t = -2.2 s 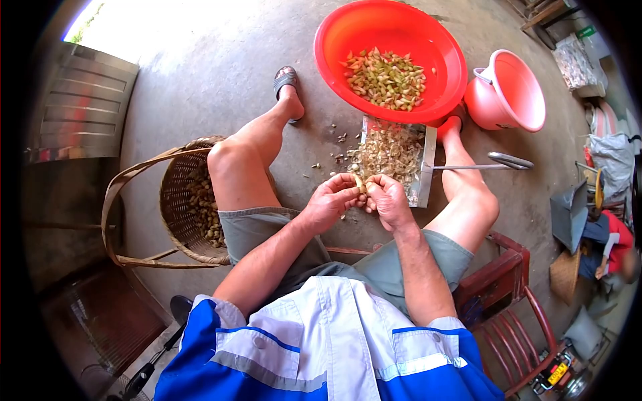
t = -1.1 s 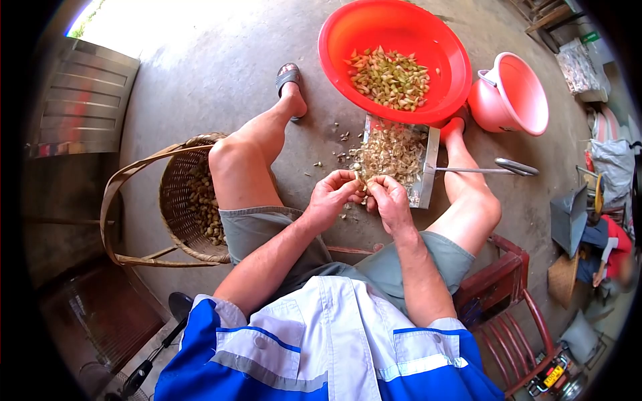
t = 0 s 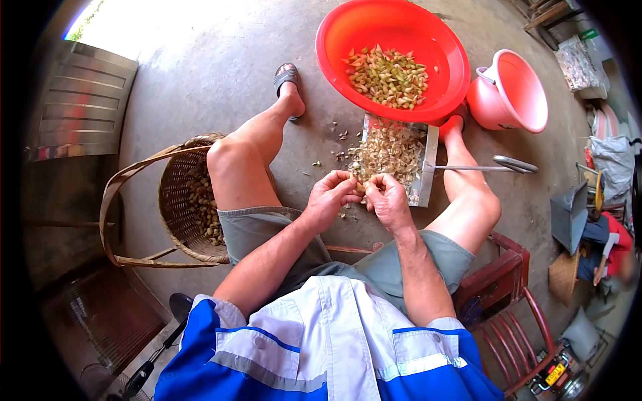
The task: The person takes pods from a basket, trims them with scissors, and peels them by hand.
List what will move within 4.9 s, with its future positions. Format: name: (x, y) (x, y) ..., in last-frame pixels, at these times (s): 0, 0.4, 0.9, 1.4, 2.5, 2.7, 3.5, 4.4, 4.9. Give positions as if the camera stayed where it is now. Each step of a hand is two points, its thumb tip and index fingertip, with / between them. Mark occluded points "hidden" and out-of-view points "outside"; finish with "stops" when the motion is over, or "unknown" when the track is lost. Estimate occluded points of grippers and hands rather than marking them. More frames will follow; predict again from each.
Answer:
left hand: (350, 179)/(355, 178) (346, 176)/(355, 175) (348, 177)/(356, 173) (350, 179)/(360, 172) (348, 179)/(358, 168) (349, 180)/(358, 172) (382, 209)/(385, 188) (212, 181)/(209, 171) (220, 211)/(212, 204)
right hand: (366, 184)/(368, 188) (372, 181)/(374, 183) (362, 184)/(362, 183) (366, 188)/(364, 188) (386, 183)/(387, 178) (389, 180)/(387, 174) (385, 189)/(373, 188) (360, 196)/(360, 194) (355, 211)/(354, 209)

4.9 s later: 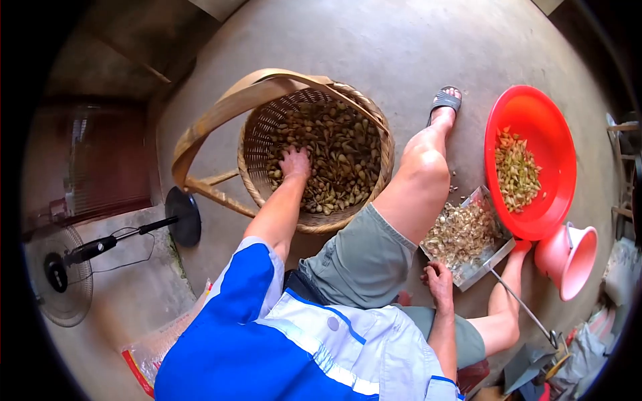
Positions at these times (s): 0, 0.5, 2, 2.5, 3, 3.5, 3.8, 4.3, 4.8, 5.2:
left hand: (305, 166)/(302, 153) (362, 195)/(364, 190) (465, 277)/(471, 269) (462, 281)/(472, 273) (463, 280)/(473, 270) (464, 279)/(471, 268) (462, 281)/(470, 269) (465, 281)/(472, 268) stops
right hand: (429, 267)/(427, 263) (427, 263)/(426, 258) (471, 280)/(473, 274) (472, 283)/(474, 277) (470, 282)/(473, 276) (471, 283)/(476, 281) (469, 281)/(472, 282) (474, 282)/(477, 281) (471, 280)/(473, 283) (471, 278)/(472, 282)

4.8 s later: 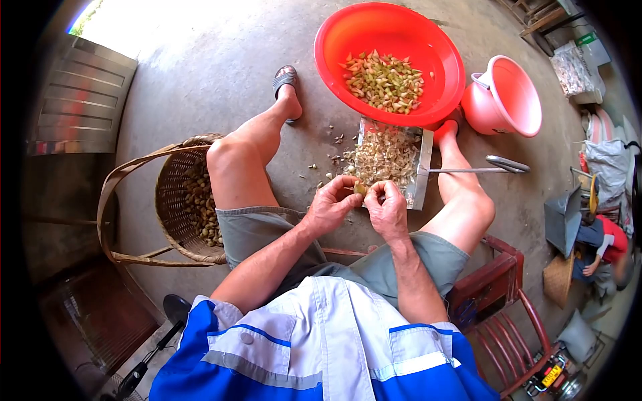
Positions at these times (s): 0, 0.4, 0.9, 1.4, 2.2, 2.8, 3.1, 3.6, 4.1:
left hand: (358, 197)/(360, 184) (355, 192)/(356, 180) (349, 186)/(356, 176) (358, 197)/(363, 187) (351, 186)/(351, 178) (353, 188)/(362, 180) (360, 198)/(364, 186) (364, 202)/(366, 188) (363, 204)/(366, 186)

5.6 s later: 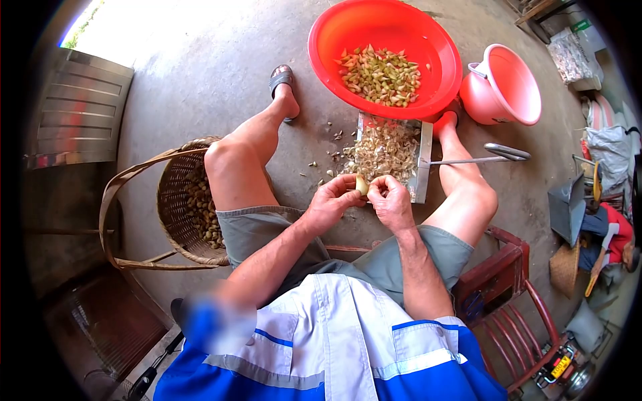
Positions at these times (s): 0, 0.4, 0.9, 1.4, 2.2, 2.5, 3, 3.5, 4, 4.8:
plump yellow-green pod: (361, 185) (358, 182) (356, 182) (357, 183) (353, 179) (357, 181) (358, 182) (360, 187) (353, 173) hidden
left hand: (357, 191)/(362, 179) (353, 186)/(358, 174) (352, 183)/(358, 176) (354, 187)/(363, 174) (348, 181)/(354, 174) (351, 184)/(356, 178) (352, 185)/(358, 175) (360, 197)/(363, 182) (356, 171)/(356, 172) (215, 185)/(214, 181)
right hand: (370, 187)/(372, 189) (368, 183)/(370, 185) (371, 187)/(377, 189) (371, 186)/(375, 186) (377, 182)/(381, 178) (365, 187)/(370, 185) (370, 185)/(371, 185) (370, 183)/(373, 179) (374, 195)/(376, 196) (354, 203)/(352, 197)

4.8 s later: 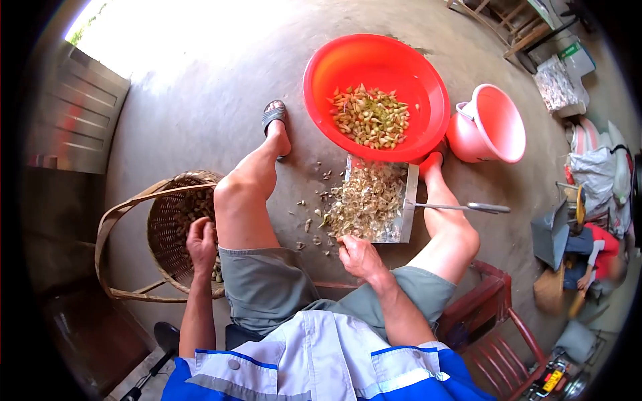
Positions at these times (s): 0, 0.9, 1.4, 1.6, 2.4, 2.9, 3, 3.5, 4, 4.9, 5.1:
pointed yellow-green pod: hidden hidden hidden hidden (184, 256) (347, 265) (357, 255) (364, 224) (363, 227) (372, 233) (370, 230)
left hand: (208, 222)/(208, 218) (265, 233)/(258, 224) (226, 248)/(234, 247) (226, 255)/(223, 251) (179, 263)/(182, 246) (336, 265)/(347, 250) (349, 257)/(360, 245) (364, 227)/(367, 220) (360, 226)/(366, 221) (363, 233)/(372, 228) (361, 226)/(372, 226)
right hand: (343, 248)/(341, 242) (334, 255)/(334, 250) (335, 253)/(335, 247) (336, 255)/(336, 248) (342, 268)/(340, 260) (352, 284)/(359, 263) (364, 269)/(369, 255) (373, 239)/(375, 232) (375, 230)/(378, 226) (380, 237)/(382, 235) (391, 231)/(389, 227)

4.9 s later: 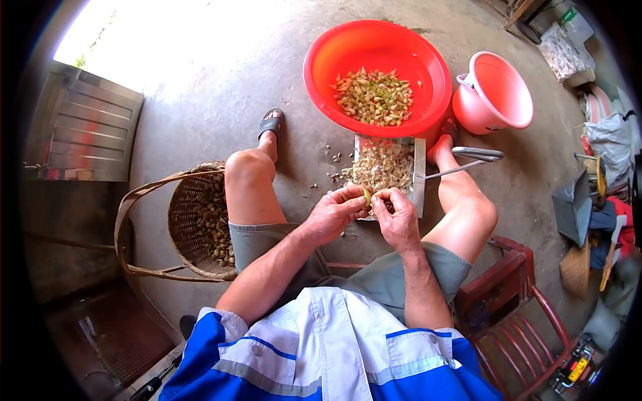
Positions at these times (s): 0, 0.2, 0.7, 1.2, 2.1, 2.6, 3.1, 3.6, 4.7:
left hand: (358, 196)/(368, 191) (355, 189)/(367, 189) (352, 187)/(360, 197) (348, 201)/(353, 190) (363, 205)/(364, 184) (358, 208)/(361, 183) (360, 209)/(363, 185) (359, 203)/(362, 186) (351, 193)/(357, 184)
right hand: (375, 199)/(377, 197) (387, 193)/(385, 189) (373, 206)/(370, 201) (369, 201)/(369, 207) (358, 193)/(356, 197) (361, 199)/(358, 195) (367, 199)/(363, 196) (366, 195)/(366, 196) (381, 187)/(377, 184)

